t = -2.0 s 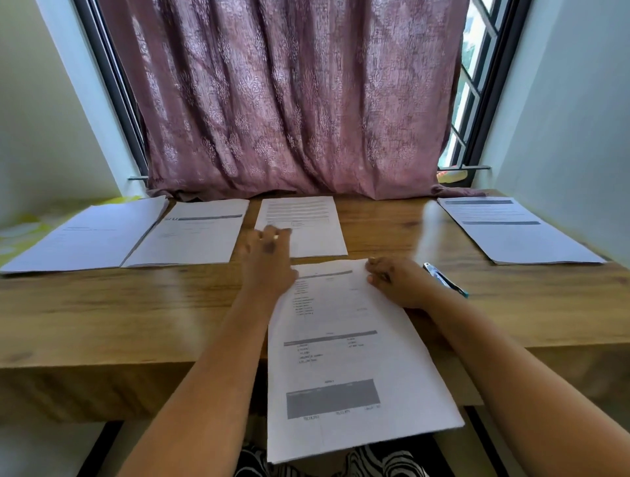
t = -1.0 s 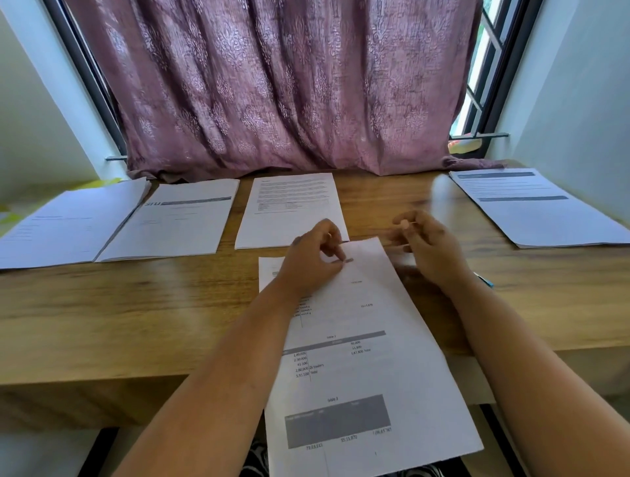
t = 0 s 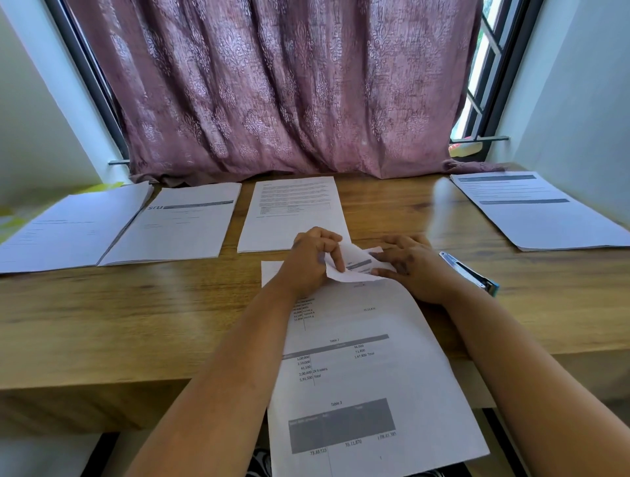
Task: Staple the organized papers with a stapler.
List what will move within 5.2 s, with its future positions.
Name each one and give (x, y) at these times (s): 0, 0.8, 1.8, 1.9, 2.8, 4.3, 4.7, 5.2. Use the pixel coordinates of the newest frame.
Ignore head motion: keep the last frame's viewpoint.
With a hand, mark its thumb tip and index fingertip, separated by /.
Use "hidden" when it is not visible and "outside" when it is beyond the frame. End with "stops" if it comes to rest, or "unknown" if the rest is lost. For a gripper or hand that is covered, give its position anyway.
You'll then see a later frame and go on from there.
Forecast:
left hand: (332, 267)/(341, 268) (337, 274)/(341, 274) (335, 265)/(335, 256) (337, 265)/(341, 250) (334, 263)/(332, 248) (338, 269)/(336, 268) (334, 260)/(344, 243) (340, 266)/(342, 269)
right hand: (374, 273)/(369, 253) (374, 271)/(367, 231) (377, 256)/(386, 215) (384, 240)/(383, 220) (381, 253)/(383, 216) (379, 272)/(381, 219) (390, 242)/(385, 225) (378, 277)/(383, 220)

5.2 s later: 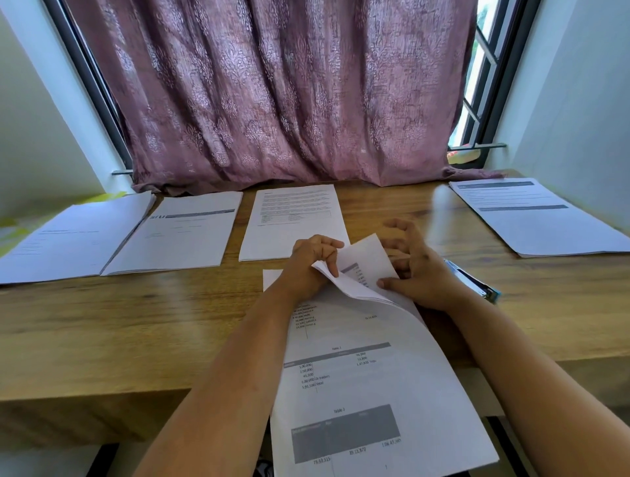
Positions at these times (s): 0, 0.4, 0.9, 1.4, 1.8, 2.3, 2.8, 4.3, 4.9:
paper set printed with gray tables: (350, 350) (351, 352) (352, 352) (352, 351) (352, 350) (352, 350) (351, 350) (349, 364) (359, 380)
left hand: (341, 274)/(343, 277) (338, 267)/(343, 253) (339, 271)/(338, 270) (338, 265)/(338, 267) (339, 266)/(339, 257) (336, 265)/(338, 266) (341, 263)/(344, 259) (293, 338)/(268, 319) (317, 399)/(280, 341)
right hand: (379, 285)/(383, 228) (398, 251)/(389, 232) (377, 284)/(379, 230) (390, 254)/(385, 239) (376, 284)/(368, 237) (393, 255)/(388, 232) (381, 279)/(390, 221) (440, 310)/(449, 320) (425, 402)/(441, 347)

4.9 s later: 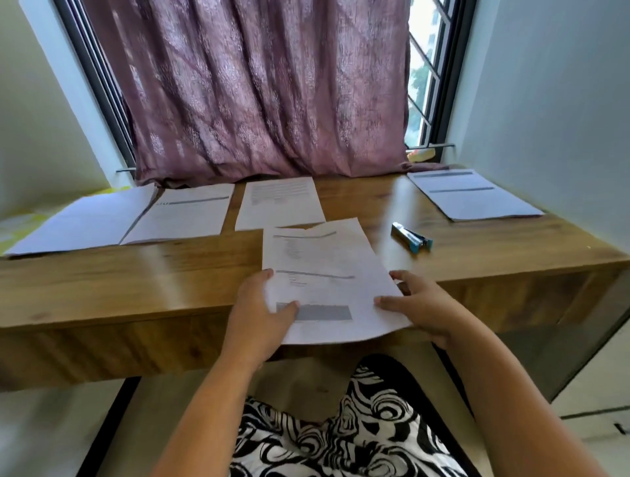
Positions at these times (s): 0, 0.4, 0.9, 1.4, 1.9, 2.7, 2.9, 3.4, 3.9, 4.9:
paper set printed with gray tables: (325, 276) (360, 181) (370, 193) stops
paper set with two black bands: (466, 193) (466, 193) (466, 193) (466, 193) (469, 192) (376, 148) (319, 169) (284, 223) (277, 267) (280, 269)
left hand: (298, 299)/(271, 265) (340, 198)/(318, 174) (348, 211)/(345, 212) (425, 195)/(424, 192) (462, 195)/(445, 196) (334, 176)/(331, 157) (276, 173)/(279, 150) (237, 231)/(234, 216) (289, 254)/(284, 231) (301, 241)/(295, 240)
right hand: (372, 298)/(386, 271) (410, 203)/(412, 195) (406, 199)/(408, 201) (500, 191)/(528, 200) (503, 199)/(527, 207) (418, 169)/(425, 156) (376, 180)/(381, 170) (330, 234)/(335, 215) (318, 252)/(324, 244) (336, 255)/(346, 240)

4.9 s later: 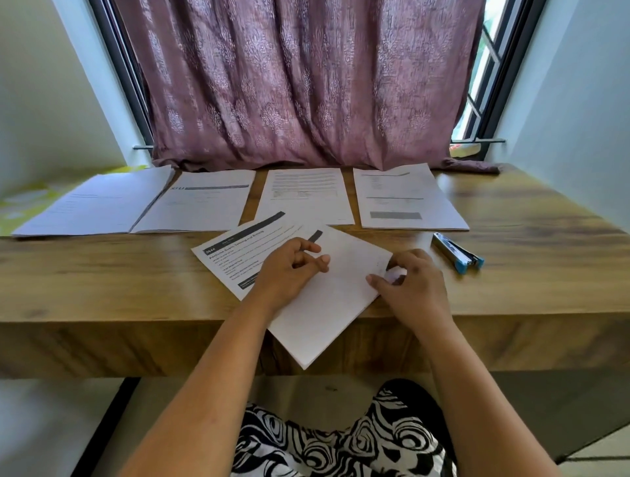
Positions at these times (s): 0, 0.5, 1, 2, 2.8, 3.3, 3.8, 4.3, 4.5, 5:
paper set with two black bands: (300, 278) (299, 279) (298, 280) (297, 280) (297, 282) (296, 281) (296, 282) (300, 281) (300, 275) (303, 189)
left hand: (328, 253)/(322, 249) (319, 254)/(304, 233) (315, 234)/(323, 261) (307, 260)/(323, 266) (309, 260)/(324, 268) (314, 258)/(308, 242) (314, 254)/(332, 257) (328, 255)/(338, 251) (284, 241)/(287, 238) (266, 218)/(253, 198)
right hand: (369, 273)/(381, 255) (401, 264)/(403, 256) (363, 282)/(386, 233) (365, 276)/(399, 230) (357, 284)/(365, 244) (391, 267)/(388, 243) (359, 281)/(355, 255) (363, 272)/(374, 252) (367, 263)/(371, 243) (381, 235)/(388, 224)

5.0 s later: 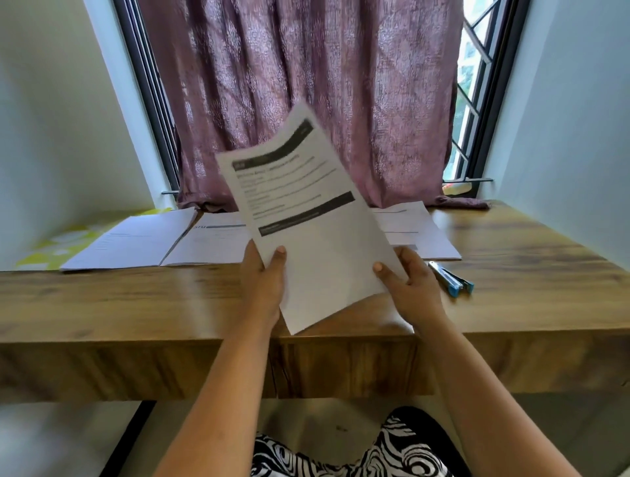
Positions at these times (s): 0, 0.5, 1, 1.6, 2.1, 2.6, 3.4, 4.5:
paper set with two black bands: (312, 224) (340, 226) (346, 227) (349, 231) (305, 246) (324, 219) (326, 246) (350, 348)
left hand: (282, 248)/(271, 232) (290, 226)/(273, 209) (300, 266)/(306, 260) (275, 261)/(277, 258) (256, 254)/(257, 245) (258, 232)/(231, 215) (243, 269)/(247, 265) (337, 268)/(347, 269)
right hand: (379, 261)/(385, 252) (393, 235)/(398, 219) (383, 264)/(387, 243) (387, 271)/(385, 253) (372, 247)/(429, 210) (404, 227)/(404, 213) (408, 269)/(401, 256) (457, 256)/(455, 251)

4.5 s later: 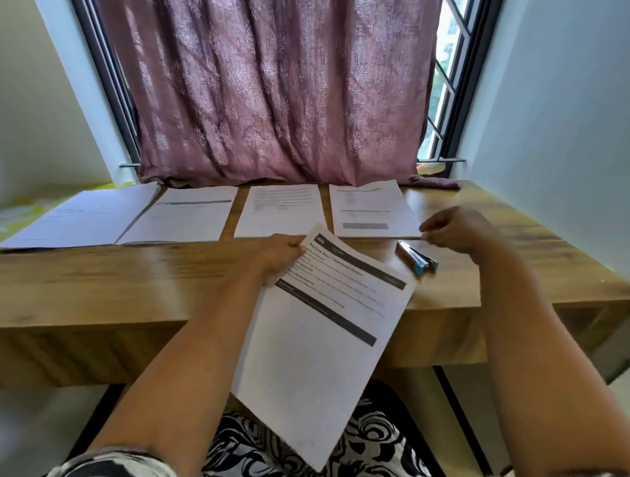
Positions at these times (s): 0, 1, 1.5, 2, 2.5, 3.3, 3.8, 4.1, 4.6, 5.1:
paper set with two black bands: (317, 328) (327, 326) (328, 326) (328, 323) (328, 324) (332, 324) (328, 322) (325, 318) (343, 258) (424, 191)
blue and silver stapler: (416, 258) (345, 213) (338, 213) (336, 214) (332, 219) (320, 223) (404, 241) (420, 257) (451, 258) (451, 258)
left hand: (306, 248)/(316, 249) (307, 247)/(315, 248) (306, 246)/(314, 240) (305, 246)/(314, 239) (305, 246)/(314, 240) (326, 242)/(317, 244) (317, 239)/(318, 240) (310, 230)/(310, 238) (283, 193)/(292, 200) (389, 199)/(381, 198)
right hand: (424, 236)/(422, 231) (349, 227)/(351, 216) (346, 226)/(346, 217) (345, 227)/(344, 217) (339, 230)/(338, 224) (323, 233)/(325, 227) (394, 240)/(401, 238) (413, 255)/(423, 256) (386, 246)/(386, 233) (471, 230)/(475, 221)

